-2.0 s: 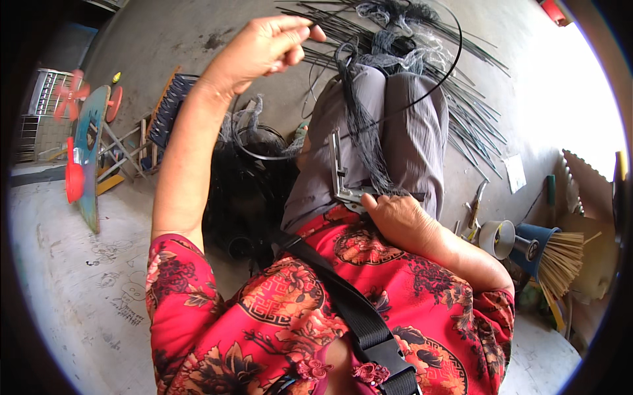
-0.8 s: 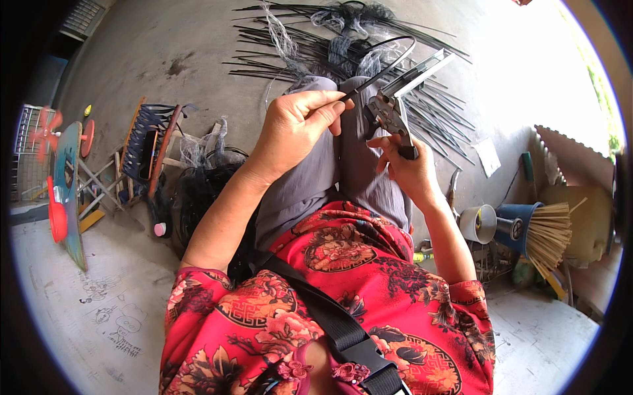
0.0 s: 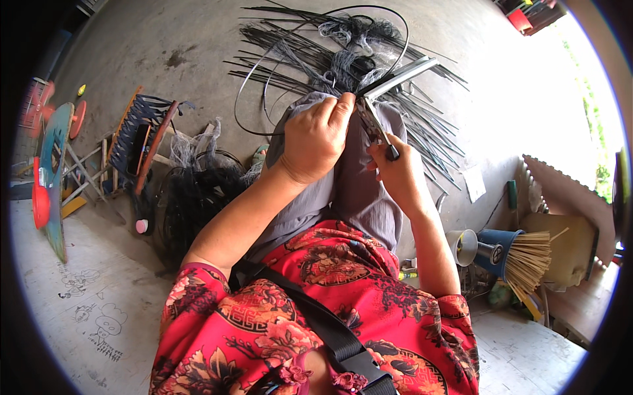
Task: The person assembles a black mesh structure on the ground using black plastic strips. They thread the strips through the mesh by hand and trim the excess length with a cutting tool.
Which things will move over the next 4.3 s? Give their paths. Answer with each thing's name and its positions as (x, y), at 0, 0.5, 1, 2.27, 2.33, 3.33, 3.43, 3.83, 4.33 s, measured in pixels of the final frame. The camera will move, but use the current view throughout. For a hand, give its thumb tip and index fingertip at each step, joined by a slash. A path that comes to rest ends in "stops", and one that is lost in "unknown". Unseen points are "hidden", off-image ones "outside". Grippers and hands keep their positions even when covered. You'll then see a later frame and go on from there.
metal clip pliers with black handles: (369, 117) (361, 113) (353, 103) (415, 106) (415, 113) (381, 113) (382, 113) (371, 102) (359, 101)
black plastic strip with netting: (401, 54) (390, 53) (383, 48) (354, 111) (358, 105) (407, 54) (408, 53) (389, 45) (393, 45)
left hand: (332, 115)/(340, 93) (331, 109)/(332, 95) (326, 97)/(324, 86) (343, 126)/(345, 111) (341, 119)/(340, 108) (347, 108)/(344, 92) (349, 108)/(348, 90) (343, 100)/(341, 87) (337, 100)/(332, 94)
right hand: (365, 146)/(363, 136) (352, 138)/(358, 133) (357, 133)/(364, 134) (399, 123)/(395, 109) (397, 128)/(398, 110) (373, 138)/(375, 149) (373, 138)/(376, 150) (364, 124)/(376, 127) (355, 123)/(364, 125)

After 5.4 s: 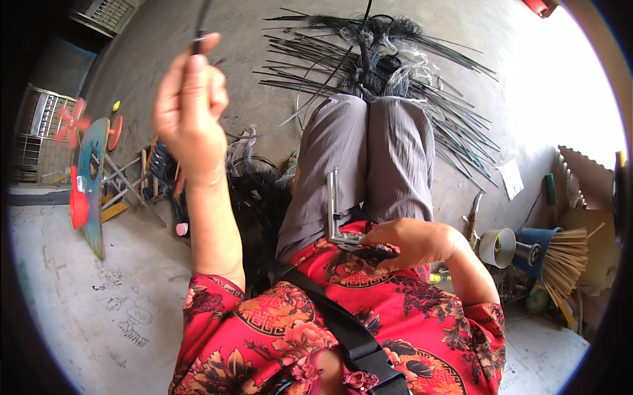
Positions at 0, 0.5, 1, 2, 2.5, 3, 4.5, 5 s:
black plastic strip with netting: (203, 18) (285, 74) (267, 25) (206, 247) hidden hidden hidden hidden
left hand: (185, 61)/(202, 39) (35, 158)/(38, 122) (284, 78)/(284, 65) (285, 235)/(282, 233) (260, 229)/(257, 219) (252, 215)/(250, 214) (340, 63)/(340, 65) (347, 63)/(346, 64)
right hand: (372, 259)/(369, 244) (357, 87)/(355, 89) outside/(307, 11) (430, 161)/(426, 159) (418, 187)/(414, 185) (421, 194)/(426, 194) (418, 125)/(417, 122) (398, 126)/(396, 123)

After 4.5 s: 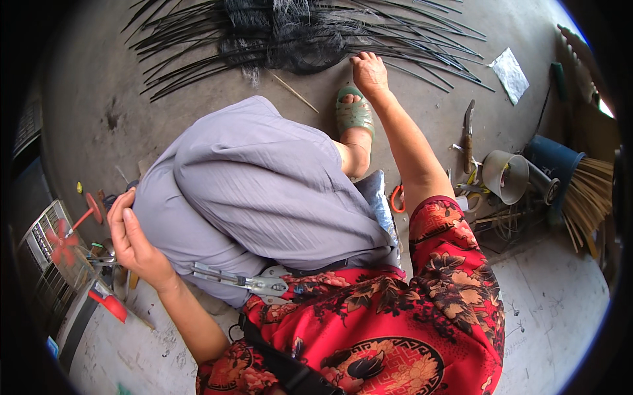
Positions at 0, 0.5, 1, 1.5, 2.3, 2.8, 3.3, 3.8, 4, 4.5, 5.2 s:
left hand: (117, 211)/(124, 193) (119, 207)/(126, 188) (122, 202)/(129, 184) (122, 199)/(131, 181) (123, 192)/(133, 173) (125, 186)/(133, 167) (127, 170)/(137, 155) (133, 157)/(142, 144) (131, 166)/(139, 153) (127, 166)/(138, 152) (119, 161)/(126, 153)
right hand: (348, 64)/(346, 60) (319, 79)/(317, 74) (404, 121)/(413, 105) (410, 133)/(413, 121) (416, 139)/(421, 131) (458, 126)/(468, 120) (487, 102)/(491, 96) (471, 84)/(475, 80) (468, 89)/(472, 81) (438, 104)/(444, 91) (319, 29)/(319, 19)

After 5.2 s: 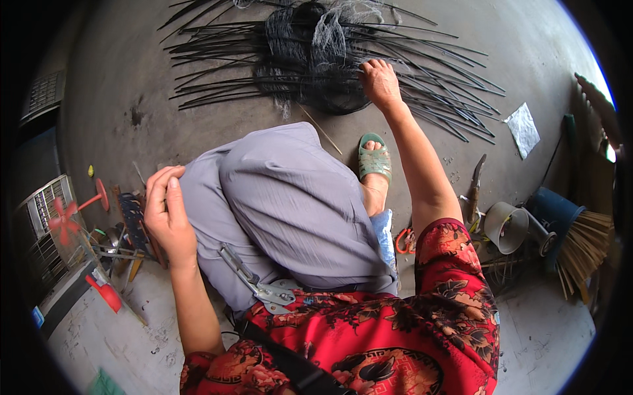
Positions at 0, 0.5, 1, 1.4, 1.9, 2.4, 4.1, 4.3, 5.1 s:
metal clip pliers with black handles: (274, 294) (274, 294) (274, 294) (274, 294) (274, 294) (274, 294) (274, 294) (274, 294) (265, 324)
black plastic strip with netting: hidden hidden (342, 83) (191, 268) (246, 303) (202, 371) (198, 385) (199, 368) (77, 272)
long thin black plastic strip: hidden (222, 120) (237, 129) stops
left hand: (164, 179)/(171, 172) (153, 159)/(160, 151) (153, 191)/(158, 183) (114, 287)/(111, 252) (154, 288)/(157, 284) (123, 340)/(116, 335) (141, 382)/(147, 373) (137, 354)/(152, 351) (118, 304)/(123, 300)
right hand: (353, 75)/(353, 65) (325, 126)/(321, 117) (334, 82)/(337, 79) (254, 307)/(253, 301) (442, 280)/(430, 254) outside (148, 383)/(135, 387) (147, 362)/(129, 359) (261, 387)/(256, 371)

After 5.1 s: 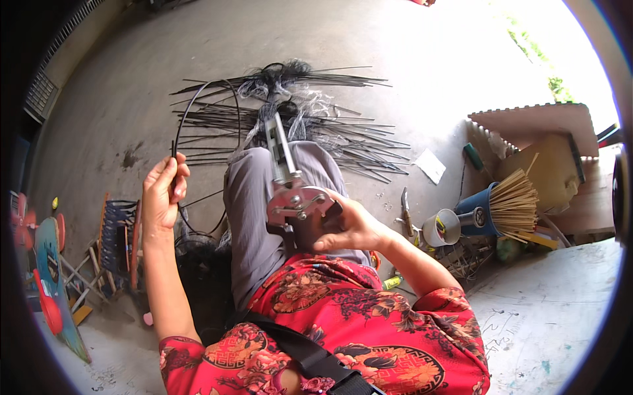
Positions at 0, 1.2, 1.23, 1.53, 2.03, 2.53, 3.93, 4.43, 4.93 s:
metal clip pliers with black handles: (297, 202) (309, 201) (305, 205) (284, 203) (282, 190) (285, 168) (268, 169) (262, 161) (271, 161)
black plastic strip with netting: (203, 87) (245, 135) (247, 142) (261, 162) (282, 144) (274, 115) (246, 116) (244, 109) (252, 109)
left hand: (166, 158)/(175, 157) (212, 180)/(221, 179) (215, 185)/(224, 183) (227, 207)/(233, 200) (238, 203)/(237, 192) (241, 184)/(238, 167) (228, 188)/(225, 170) (227, 178)/(223, 165) (237, 177)/(233, 167)
right hand: (304, 241)/(300, 217) (299, 222)/(289, 219) (295, 223)/(285, 219) (279, 219)/(269, 211) (280, 211)/(272, 194) (285, 199)/(285, 198) (264, 193)/(272, 189) (264, 184)/(280, 183) (265, 180)/(282, 182)

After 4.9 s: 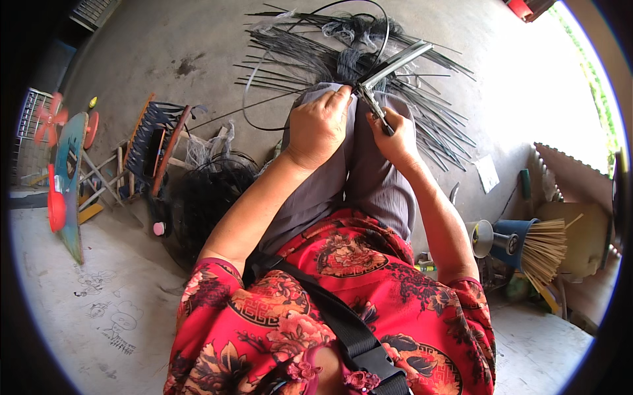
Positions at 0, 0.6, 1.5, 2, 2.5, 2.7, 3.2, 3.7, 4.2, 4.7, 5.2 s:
metal clip pliers with black handles: (370, 102) (365, 85) (374, 105) (385, 100) (377, 114) (364, 80) (364, 51) (415, 92) (421, 124) (390, 120) (385, 112)
black plastic strip with netting: (385, 38) (387, 24) (381, 36) (385, 37) (347, 33) (266, 5) (318, 82) (385, 122) (367, 51) (410, 57) (407, 47)
left hand: (338, 102)/(338, 89) (328, 82)/(328, 70) (329, 85)/(342, 87) (321, 92)/(333, 92) (305, 79)/(318, 82) (258, 38)/(279, 32) (268, 99)/(254, 81) (349, 136)/(352, 123) (333, 84)/(341, 84) (356, 108)/(351, 94) (341, 113)/(344, 88)
right hand: (357, 118)/(372, 128) (369, 119)/(371, 106) (355, 138)/(342, 124) (355, 127)/(353, 135) (356, 144)/(347, 146) (323, 111)/(316, 96) (361, 72)/(346, 36) (398, 104)/(392, 78) (393, 137)/(392, 138) (379, 147)/(379, 149) (373, 140)/(377, 139)

